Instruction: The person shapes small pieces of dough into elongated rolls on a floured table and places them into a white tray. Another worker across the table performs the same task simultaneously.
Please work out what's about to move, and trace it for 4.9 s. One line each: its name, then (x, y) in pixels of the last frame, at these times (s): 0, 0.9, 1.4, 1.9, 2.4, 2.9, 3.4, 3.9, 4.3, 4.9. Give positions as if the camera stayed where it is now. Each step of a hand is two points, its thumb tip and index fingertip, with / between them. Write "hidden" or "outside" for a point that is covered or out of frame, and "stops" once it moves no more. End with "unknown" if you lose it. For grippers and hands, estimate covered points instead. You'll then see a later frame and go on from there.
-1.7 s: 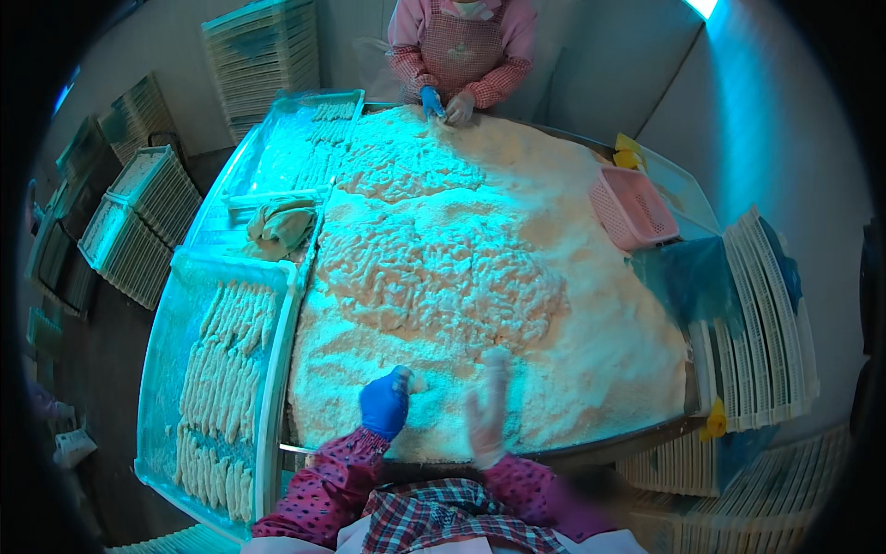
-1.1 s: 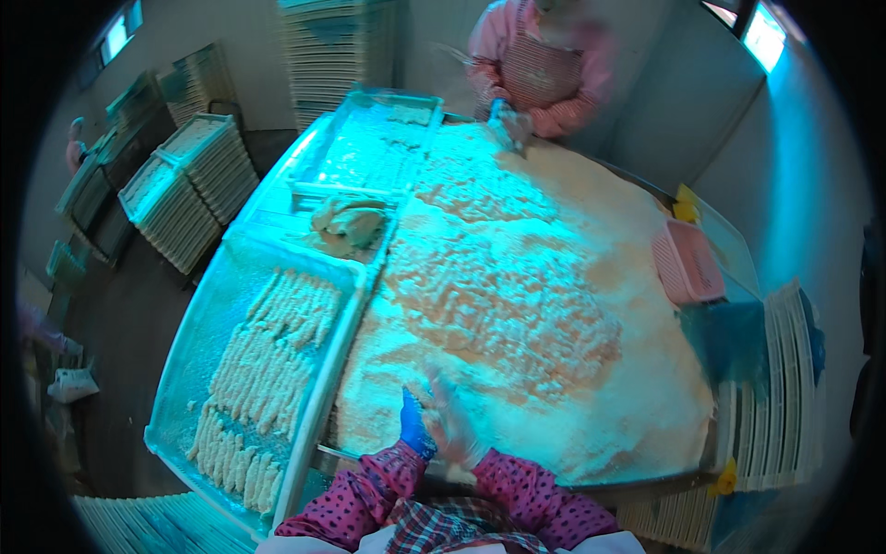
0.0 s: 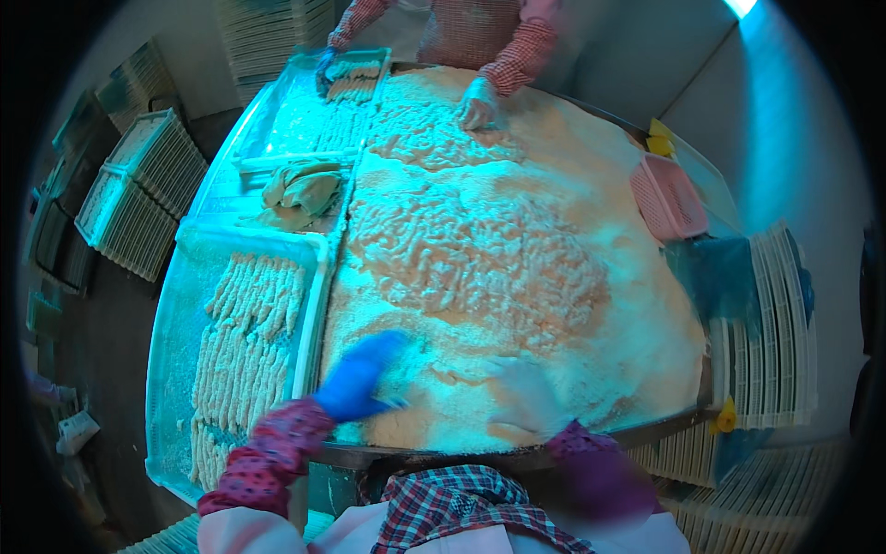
floured dough roll: (464, 371) (487, 389) (310, 330) (219, 268) (222, 268) (216, 289) stops
floured dough roll: hidden hidden hidden hidden (440, 253) (462, 253) (452, 352) (496, 374) (518, 368) (458, 382)
left hand: (397, 387)/(398, 334) (465, 370)/(472, 349) (292, 309)/(310, 295) (223, 266)/(226, 255) (229, 259)/(228, 252) (214, 295)/(215, 275) (381, 367)/(376, 335) (463, 388)/(474, 361) (470, 384)/(480, 362) (440, 362)/(455, 352)
right hand: (495, 401)/(494, 371) (470, 377)/(468, 344) (431, 268)/(419, 252) (427, 259)/(419, 254) (438, 258)/(435, 251) (468, 268)/(474, 257) (491, 417)/(490, 399) (514, 405)/(536, 360) (535, 383)/(541, 362) (455, 355)/(462, 319)

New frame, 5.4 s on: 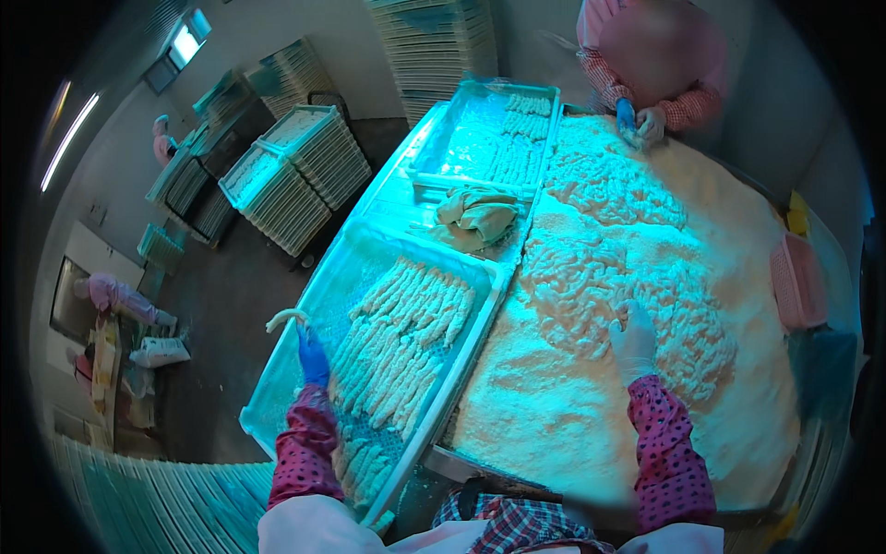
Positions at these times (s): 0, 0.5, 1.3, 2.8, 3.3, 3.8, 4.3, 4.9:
floured dough roll: (287, 319) (337, 342) (339, 365) (339, 365) hidden hidden hidden hidden
floured dough roll: (622, 312) (629, 313) (618, 428) (573, 429) (325, 355) (333, 353) stops
floured dough roll: hidden hidden hidden hidden (651, 384) (659, 400) (624, 421) (621, 442)
left hand: (307, 331)/(307, 322) (329, 315)/(342, 314) (568, 450)/(603, 412) (554, 395)/(574, 391) (305, 324)/(316, 318) (303, 356)/(308, 349) (570, 413)/(591, 396) (595, 408)/(615, 410)
right hand: (617, 322)/(624, 311) (622, 321)/(630, 312) (612, 458)/(632, 427) (633, 395)/(648, 379) (643, 391)/(654, 383) (650, 417)/(654, 407) (635, 438)/(643, 422) (616, 444)/(621, 429)

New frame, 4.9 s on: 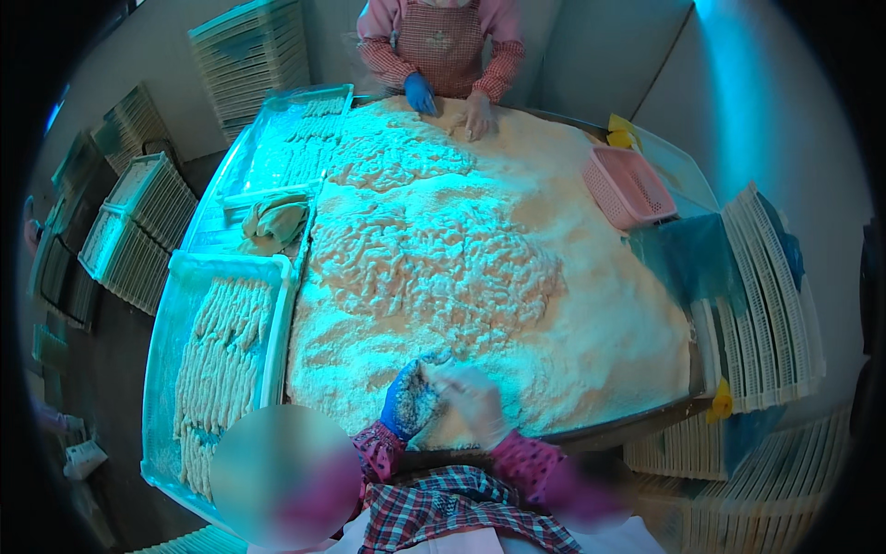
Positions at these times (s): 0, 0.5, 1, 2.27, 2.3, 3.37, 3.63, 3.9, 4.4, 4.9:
floured dough roll: (431, 381) (443, 374) (427, 373) (193, 463) (193, 458) (183, 459) stops
floured dough roll: hidden hidden hidden (454, 246) (462, 243) (430, 377) (414, 378) (438, 390) (457, 385) (241, 417)
left hand: (408, 360)/(431, 357) (423, 372)/(442, 352) (437, 369)/(429, 363) (185, 473)/(179, 465) (183, 471)/(178, 465) (407, 395)/(408, 365) (373, 389)/(363, 364) (378, 392)/(371, 370) (450, 366)/(468, 363) (221, 412)/(238, 392)
right hand: (443, 388)/(441, 372) (427, 373)/(430, 333) (469, 360)/(497, 315) (438, 248)/(443, 243) (440, 249)/(444, 243) (454, 388)/(447, 373) (467, 369)/(462, 360) (467, 383)/(458, 373) (471, 367)/(470, 336) (387, 386)/(391, 366)

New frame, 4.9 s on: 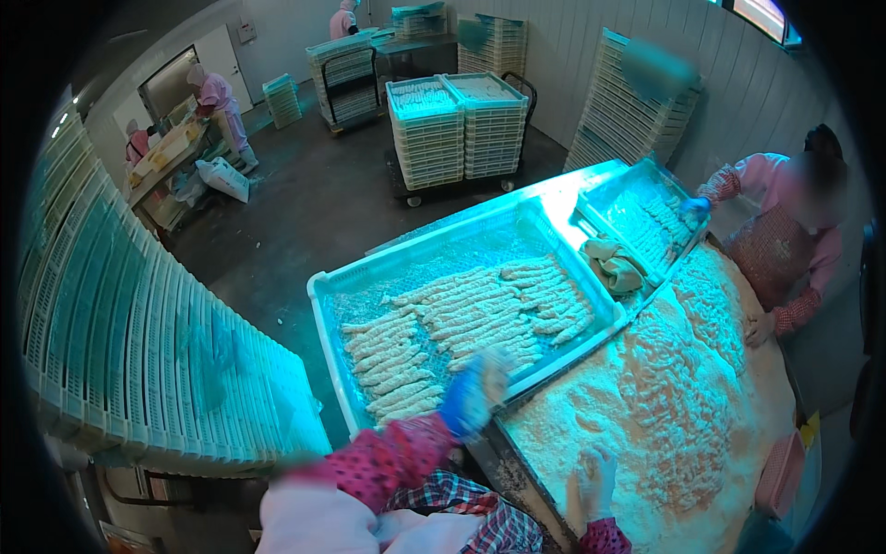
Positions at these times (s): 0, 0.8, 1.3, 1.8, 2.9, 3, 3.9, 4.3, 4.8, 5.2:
floured dough roll: (494, 374) (370, 313) (364, 320) (364, 320) hidden hidden hidden hidden hidden hidden
small dough scrap: hidden hidden hidden (281, 324) (281, 324) (281, 324) (277, 278) (298, 232) (429, 248) (592, 420)
floured dough roll: (587, 464) (600, 464) (628, 450) hidden hidden hidden (334, 183) (355, 279) outside outside
left hand: (481, 351)/(502, 351) (351, 313)/(353, 308) (305, 436)/(308, 440) (309, 388)/(313, 390) (281, 337)/(281, 339) (280, 331)/(277, 336) (282, 283)/(281, 284) (298, 230)/(305, 227) (431, 262)/(445, 249) (574, 426)/(603, 413)
right hand: (589, 459)/(599, 449) (598, 461)/(604, 455) (633, 438)/(633, 436) (579, 347)/(575, 338) (361, 248)/(361, 247) (369, 253)/(368, 253) (334, 176)/(338, 184) (375, 268)/(371, 270) outside outside

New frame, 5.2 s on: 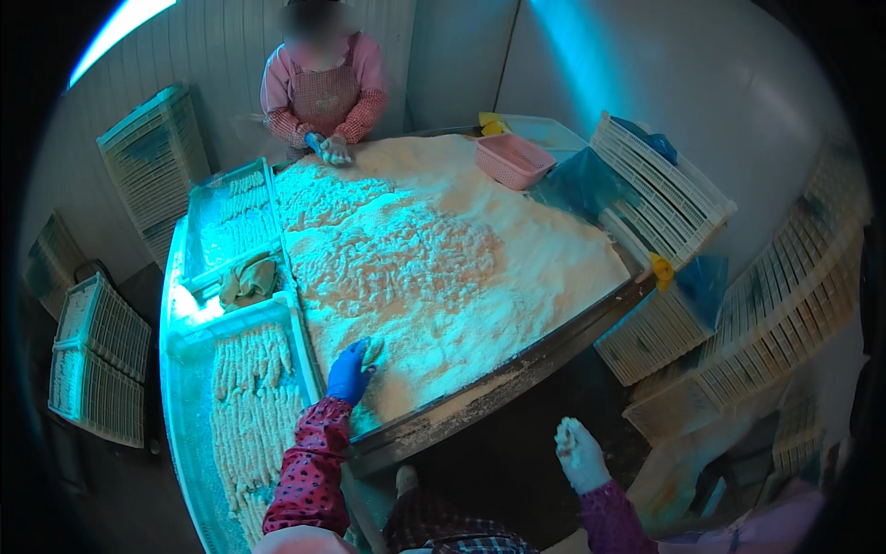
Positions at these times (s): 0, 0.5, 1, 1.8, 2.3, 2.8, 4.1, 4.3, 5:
floured dough roll: (566, 435) (435, 334) (442, 331) (458, 320) (403, 336) (435, 341) hidden hidden hidden
floured dough roll: hidden hidden hidden hidden hidden hidden (449, 337) (452, 337) (419, 343)
left hand: (374, 368)/(368, 339) (381, 342)/(377, 328) (371, 361)/(370, 350) (446, 328)/(422, 308) (410, 331)/(403, 335) (413, 332)/(428, 326) (384, 374)/(364, 354) (436, 360)/(430, 338) (417, 348)/(408, 341)
right hand: (569, 421)/(564, 424) (435, 336)/(433, 324) (457, 344)/(443, 330) (449, 324)/(432, 300) (446, 306)/(451, 273) (426, 332)/(409, 308) (461, 352)/(456, 337) (477, 341)/(471, 332) (461, 328)/(458, 325)

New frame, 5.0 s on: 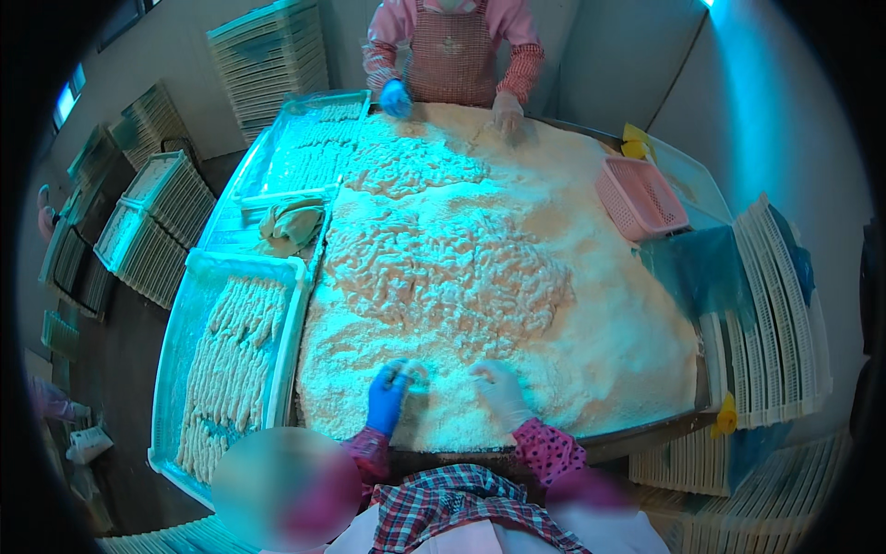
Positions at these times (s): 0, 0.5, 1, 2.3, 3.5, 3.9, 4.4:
floured dough roll: (419, 373) (433, 398) (334, 350) hidden hidden hidden hidden
floured dough roll: hidden hidden hidden (497, 377) (261, 324) (190, 369) (190, 353)
floured dough roll: hidden hidden hidden hidden hidden (461, 253) (437, 344)
left hand: (413, 377)/(412, 363) (413, 380)/(429, 363) (305, 334)/(324, 323) (465, 408)/(471, 376) (241, 323)/(258, 308) (181, 355)/(193, 351) (243, 329)/(244, 308)
right hand: (473, 379)/(473, 373) (406, 398)/(399, 365) (441, 284)/(447, 267) (511, 371)/(519, 352) (463, 261)/(464, 250) (460, 258)/(465, 248) (453, 380)/(446, 373)

